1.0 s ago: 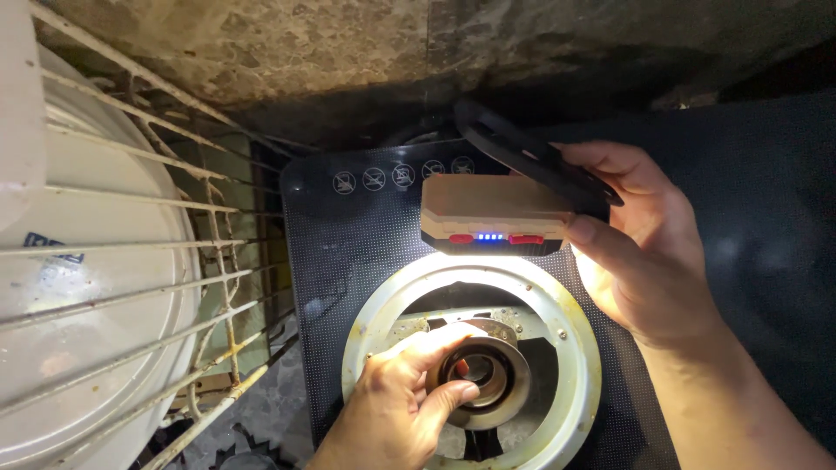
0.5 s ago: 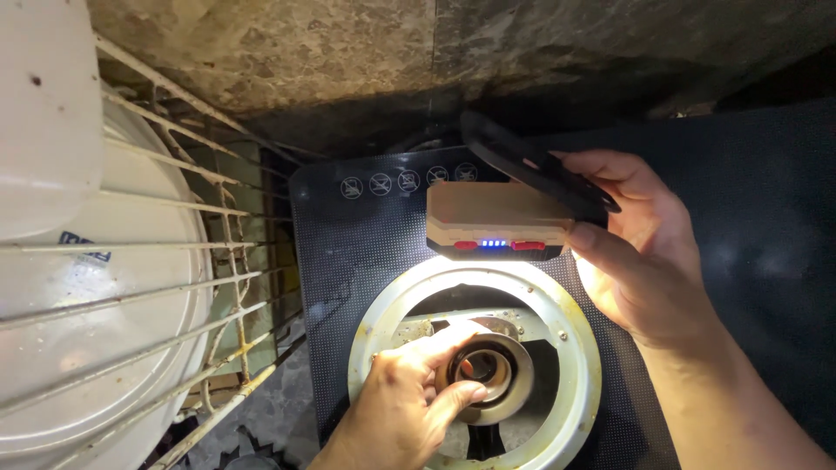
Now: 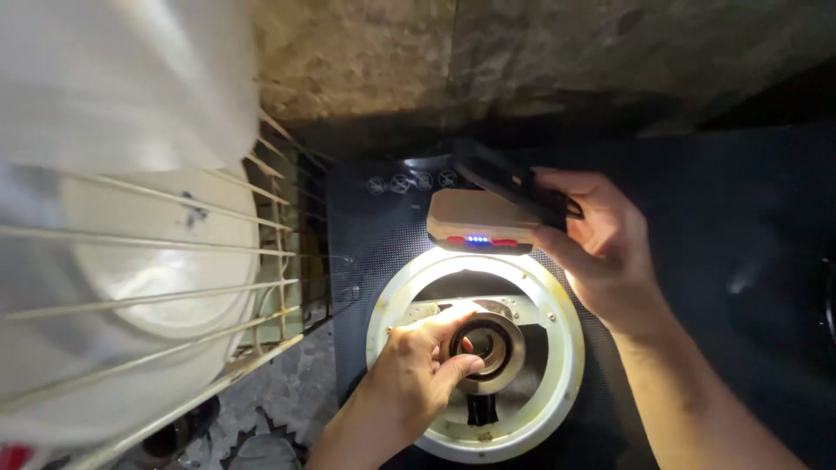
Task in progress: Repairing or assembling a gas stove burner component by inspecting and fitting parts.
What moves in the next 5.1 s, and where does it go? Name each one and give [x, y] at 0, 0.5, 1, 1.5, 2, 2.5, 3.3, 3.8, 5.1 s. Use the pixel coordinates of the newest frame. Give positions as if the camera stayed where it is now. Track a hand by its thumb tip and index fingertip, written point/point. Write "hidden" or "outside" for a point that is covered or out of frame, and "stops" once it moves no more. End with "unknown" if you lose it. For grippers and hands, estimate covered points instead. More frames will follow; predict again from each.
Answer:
tan work light with black folding handle: [491, 211] [475, 195] [480, 208] [477, 169] [492, 203] [515, 187] [481, 202] stops
left hand: [475, 362]/[483, 320] [478, 370]/[485, 312] [484, 377]/[488, 318] stops
right hand: [534, 235]/[539, 177] [519, 239]/[522, 184] [514, 262]/[507, 198] [436, 205]/[480, 146] [491, 259]/[526, 180] [545, 254]/[556, 161] [503, 237]/[501, 161] [499, 245]/[506, 151] [525, 376]/[496, 316]

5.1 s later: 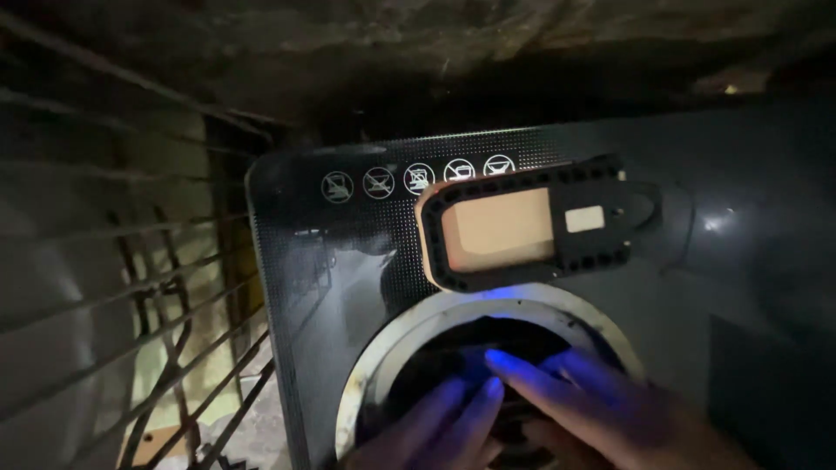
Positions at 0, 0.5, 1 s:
right hand: [552, 435]/[514, 356] [523, 405]/[505, 360] [532, 315]/[553, 162]

